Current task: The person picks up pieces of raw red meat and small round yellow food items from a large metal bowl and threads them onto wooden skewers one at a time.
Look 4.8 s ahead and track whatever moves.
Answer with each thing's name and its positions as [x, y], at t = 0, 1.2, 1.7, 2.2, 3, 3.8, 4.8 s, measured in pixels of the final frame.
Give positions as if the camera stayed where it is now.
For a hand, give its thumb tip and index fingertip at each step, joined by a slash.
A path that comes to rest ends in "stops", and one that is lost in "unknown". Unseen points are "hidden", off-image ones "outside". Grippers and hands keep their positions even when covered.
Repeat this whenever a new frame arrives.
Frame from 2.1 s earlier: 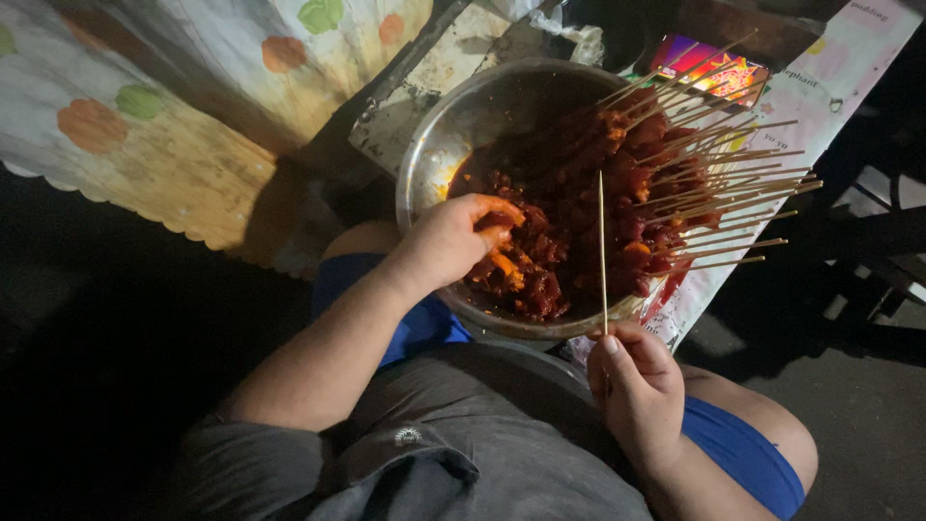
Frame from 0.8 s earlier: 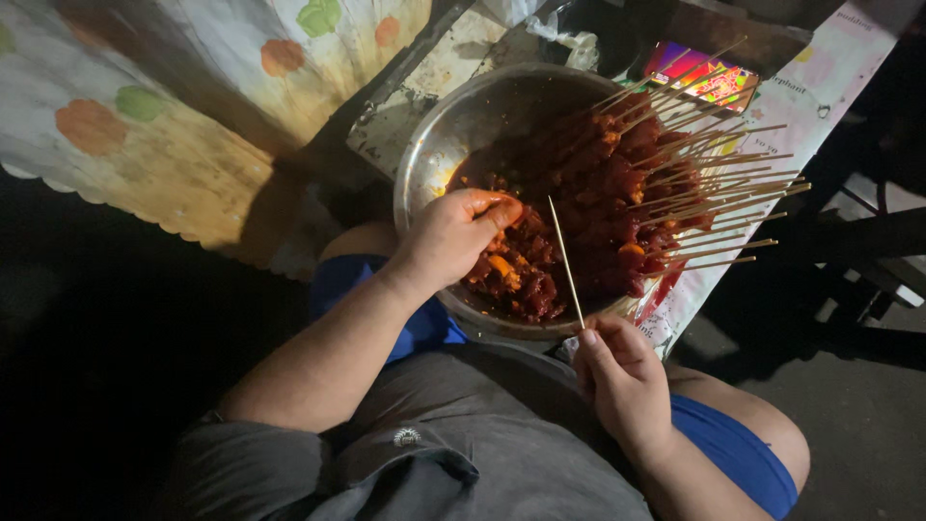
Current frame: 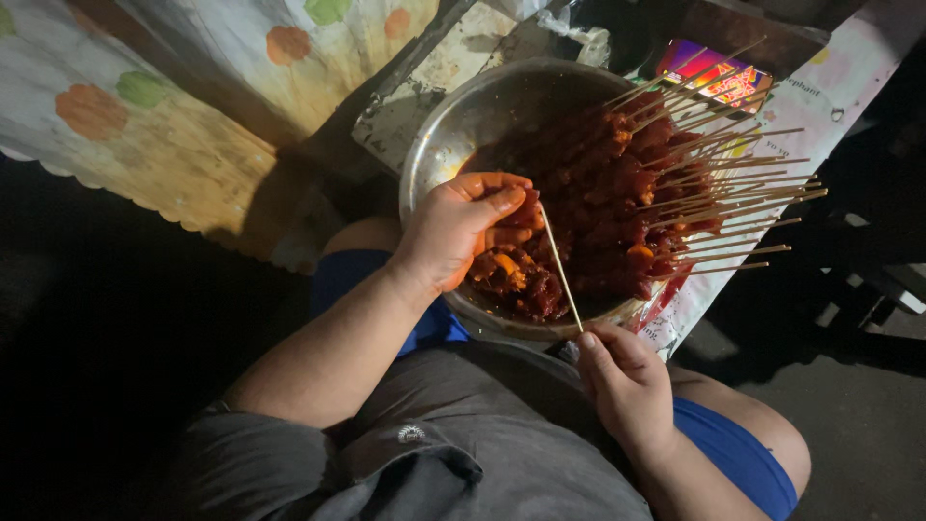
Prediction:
wooden skewer: [561, 274] [562, 273] [559, 274] [566, 277] [583, 276] [556, 282] [561, 281]
red meat piece: [525, 208] [541, 197] [537, 194] [550, 206] [563, 213] [534, 217] [541, 231]
left hand: [511, 192]/[526, 187] [529, 207]/[539, 186] [518, 196]/[529, 186] [531, 215]/[543, 200] [538, 226]/[549, 200] [533, 202]/[546, 191] [536, 215]/[551, 216]

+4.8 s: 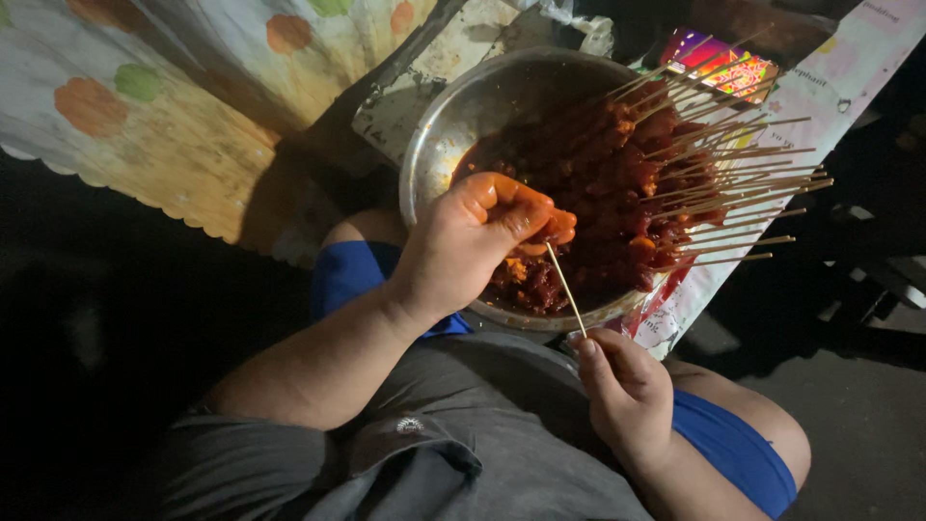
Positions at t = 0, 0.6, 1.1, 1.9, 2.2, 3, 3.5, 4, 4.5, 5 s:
wooden skewer: [563, 278] [564, 283] [584, 273] [612, 260] [610, 258] [596, 262] [549, 275] [554, 283] [557, 285] [570, 278]
red meat piece: [543, 227] [558, 258] [586, 288] [613, 273] [611, 271] [597, 274] [555, 290] [560, 296] [563, 299] [576, 291]
orange-yellow food piece: hidden hidden hidden hidden hidden [518, 205] [517, 198] [532, 224] [542, 237] [565, 258]
left hand: [538, 211]/[553, 212] [558, 236]/[568, 239] [576, 263]/[588, 258] [511, 231]/[516, 220] [491, 243]/[502, 241] [520, 197]/[530, 190] [506, 171]/[520, 169] [529, 204]/[540, 205] [543, 220]/[554, 230] [565, 259]/[579, 252]
right hand: [586, 351]/[577, 346] [587, 359]/[579, 352] [599, 346]/[588, 343] [620, 341]/[606, 340] [620, 341]/[605, 340] [609, 343]/[594, 341] [582, 354]/[569, 348] [582, 355]/[571, 348] [583, 360]/[579, 351] [591, 355]/[583, 348]

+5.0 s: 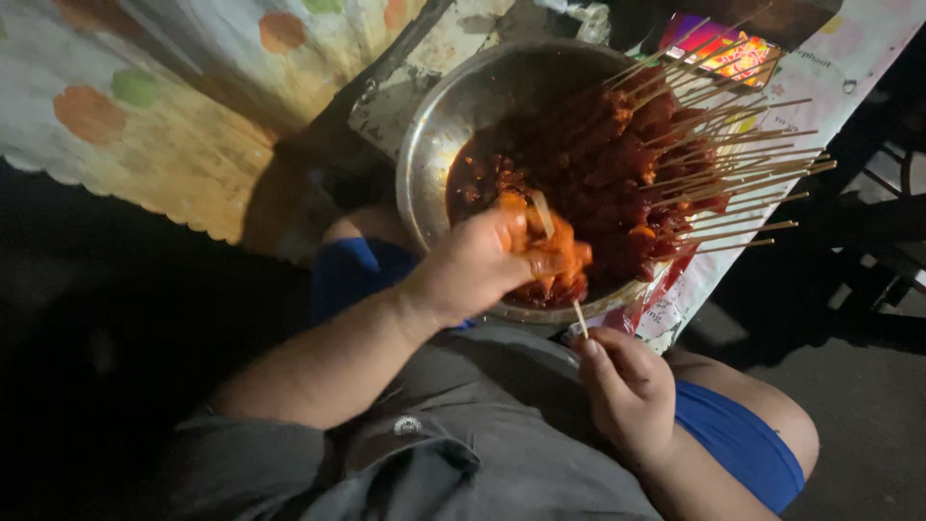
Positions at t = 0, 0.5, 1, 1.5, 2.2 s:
wooden skewer: [567, 274] [581, 265] stops
orange-yellow food piece: [560, 253] [576, 246] stops
red meat piece: hidden hidden hidden [507, 230] [520, 204]
left hand: [557, 254]/[571, 247] [517, 207]/[519, 185] [487, 269]/[480, 257] [513, 231]/[529, 215] [507, 197]/[526, 185]
right hand: [589, 350]/[581, 344] [602, 341]/[587, 339] stops

